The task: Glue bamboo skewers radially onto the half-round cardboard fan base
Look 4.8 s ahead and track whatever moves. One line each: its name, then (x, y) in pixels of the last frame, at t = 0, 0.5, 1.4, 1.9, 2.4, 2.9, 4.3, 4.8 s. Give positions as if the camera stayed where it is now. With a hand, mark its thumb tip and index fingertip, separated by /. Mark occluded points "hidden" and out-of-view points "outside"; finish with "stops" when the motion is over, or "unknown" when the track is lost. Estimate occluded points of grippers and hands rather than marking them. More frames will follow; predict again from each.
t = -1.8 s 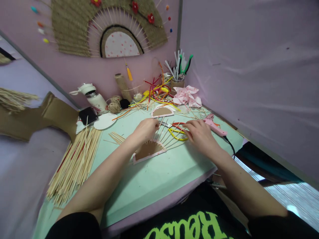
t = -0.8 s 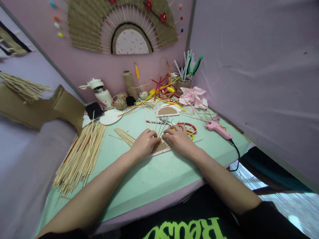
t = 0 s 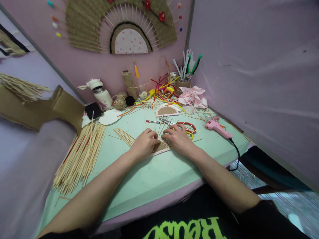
cream-colored bun in clear plastic bag: hidden hidden hidden hidden hidden (245, 122) (232, 124) (235, 112)
left hand: (156, 142)/(161, 145) (156, 142)/(160, 146) (156, 142)/(160, 145) (155, 136)/(159, 138) (153, 136)/(157, 135) (149, 125)/(151, 125) (160, 127)/(163, 125) (157, 130)/(161, 130)
right hand: (166, 138)/(162, 139) (166, 137)/(162, 139) (165, 139)/(161, 140) (267, 93)/(288, 72) (216, 111)/(215, 105) (195, 116)/(191, 113) (242, 130)/(246, 137) (248, 116)/(251, 119)

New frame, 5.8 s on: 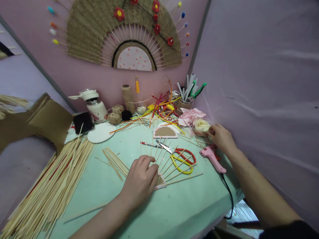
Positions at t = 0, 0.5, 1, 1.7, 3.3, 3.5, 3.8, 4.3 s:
pink hot glue gun: (212, 158) (212, 158) (212, 158) (212, 158) (211, 155) (211, 155) (212, 155) (234, 151)
thin bamboo skewer: (168, 160) (168, 160) (168, 160) (168, 160) (168, 160) (169, 155) (166, 148) (149, 167)
left hand: (154, 168)/(158, 170) (153, 164)/(154, 166) (148, 178)/(156, 176) (149, 179)/(154, 179) (157, 153)/(157, 154) (157, 153)/(158, 154) (159, 150)/(157, 151) (145, 151)/(145, 154)
right hand: (208, 132)/(209, 133) (189, 142)/(188, 141) (176, 144)/(167, 144) (166, 168)/(159, 170) (214, 161)/(216, 155) (211, 160)/(215, 155) (212, 158)/(216, 157) (233, 158)/(227, 159)

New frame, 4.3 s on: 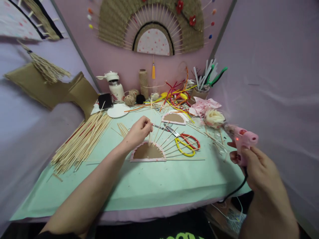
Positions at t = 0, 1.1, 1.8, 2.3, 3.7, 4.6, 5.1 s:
pink hot glue gun: (243, 139) (172, 147) (168, 146) (168, 146) (178, 137) (221, 150) (222, 150)
thin bamboo skewer: (150, 129) (140, 139) (138, 139) (138, 140) (139, 140) (166, 127) (167, 132)
left hand: (150, 124)/(150, 126) (148, 136)/(148, 136) (149, 136)/(147, 136) (148, 136)/(148, 137) (148, 135)/(147, 136) (163, 132)/(163, 133) (164, 134)/(163, 134)
right hand: (239, 144)/(233, 147) (173, 149)/(175, 159) (168, 148)/(173, 159) (167, 148)/(172, 159) (176, 139)/(179, 148) (220, 154)/(231, 149) (222, 153)/(230, 144)

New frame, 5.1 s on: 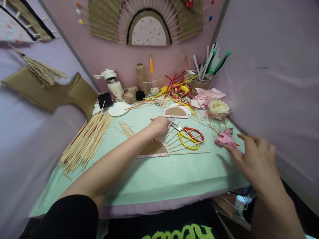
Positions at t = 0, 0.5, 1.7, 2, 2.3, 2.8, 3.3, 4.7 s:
left hand: (166, 129)/(166, 129) (165, 130)/(166, 131) (164, 130)/(165, 130) (164, 130)/(166, 130) (164, 129)/(166, 130) (164, 129)/(165, 129) (164, 127)/(164, 128) (156, 138)/(162, 140)
right hand: (227, 144)/(236, 135) (226, 144)/(234, 136) (225, 144)/(231, 136) (225, 144)/(231, 136) (225, 144)/(231, 137) (225, 144)/(230, 137) (218, 142)/(223, 134) (171, 137)/(166, 136)

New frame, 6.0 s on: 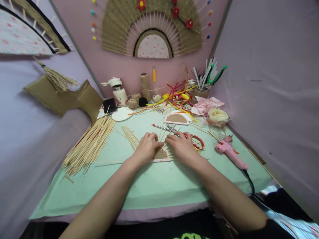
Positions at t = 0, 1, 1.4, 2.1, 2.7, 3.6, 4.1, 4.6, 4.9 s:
pink hot glue gun: (230, 152) (230, 152) (230, 152) (230, 152) (230, 152) (229, 148) (239, 145) (214, 141) (164, 148)
thin bamboo skewer: (164, 133) (164, 133) (164, 133) (164, 133) (164, 133) (165, 131) (165, 130) (150, 137) (149, 136)
left hand: (160, 146)/(164, 146) (160, 146)/(164, 146) (160, 145)/(164, 146) (156, 142)/(164, 142) (157, 144)/(164, 145) (159, 133)/(161, 136) (162, 132)/(162, 135) (150, 131)/(150, 135) (148, 134)/(148, 138)
right hand: (171, 144)/(166, 142) (172, 143)/(166, 142) (171, 143)/(166, 142) (185, 138)/(176, 132) (226, 146)/(219, 139) (225, 153)/(231, 150) (235, 149)/(234, 151) (214, 147)/(209, 152) (179, 149)/(174, 154)

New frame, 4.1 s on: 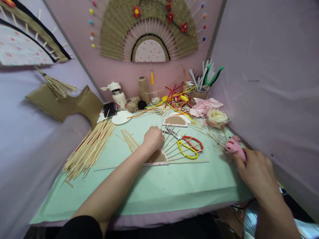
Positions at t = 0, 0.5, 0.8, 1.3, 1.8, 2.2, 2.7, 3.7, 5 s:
pink hot glue gun: (235, 148) (207, 145) (165, 151) (158, 153) (159, 153) (161, 152) (162, 150) (170, 145) (225, 148)
thin bamboo skewer: (163, 133) (148, 140) (147, 139) (147, 139) (147, 139) (147, 139) (147, 140) (147, 140) (162, 131)
left hand: (160, 135)/(161, 138) (148, 134)/(148, 138) (146, 137)/(146, 141) (146, 138)/(147, 142) (146, 138)/(146, 142) (146, 138)/(146, 142) (146, 138)/(146, 143) (146, 138)/(146, 143) (161, 135)/(161, 138)
right hand: (235, 152)/(235, 153) (211, 150)/(207, 155) (176, 153)/(172, 158) (168, 154)/(170, 161) (167, 153)/(172, 162) (167, 153)/(172, 162) (167, 151)/(172, 160) (172, 149)/(174, 154) (227, 148)/(237, 142)

